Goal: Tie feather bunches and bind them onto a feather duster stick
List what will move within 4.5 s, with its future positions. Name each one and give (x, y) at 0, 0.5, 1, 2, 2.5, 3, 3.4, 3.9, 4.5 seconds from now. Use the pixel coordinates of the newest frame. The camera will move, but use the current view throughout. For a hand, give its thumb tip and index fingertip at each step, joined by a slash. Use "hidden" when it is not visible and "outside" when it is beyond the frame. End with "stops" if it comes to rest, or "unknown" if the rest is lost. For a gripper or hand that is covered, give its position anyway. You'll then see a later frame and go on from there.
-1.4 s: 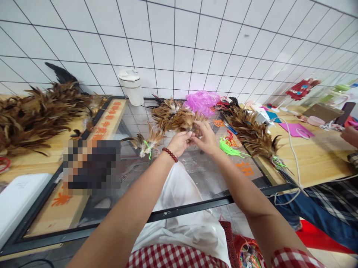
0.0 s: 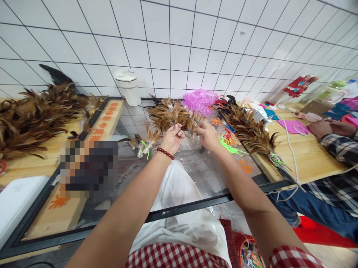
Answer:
small brown feather bunch: (186, 121) (187, 123) (190, 123) (187, 123) (189, 124) (197, 123) (197, 124) (190, 121) (191, 123)
left hand: (180, 123)/(180, 126) (185, 128)/(186, 131) (193, 136)/(191, 141) (187, 130)/(189, 131) (190, 130)/(190, 133) (197, 137)/(198, 142) (196, 136)/(195, 139) (181, 126)/(181, 128) (184, 128)/(184, 129)
right hand: (199, 131)/(192, 130) (197, 131)/(193, 131) (192, 134)/(191, 134) (190, 134)/(193, 116) (188, 136)/(190, 118) (194, 133)/(195, 138) (192, 133)/(194, 134) (189, 137)/(189, 135) (189, 134)/(190, 131)

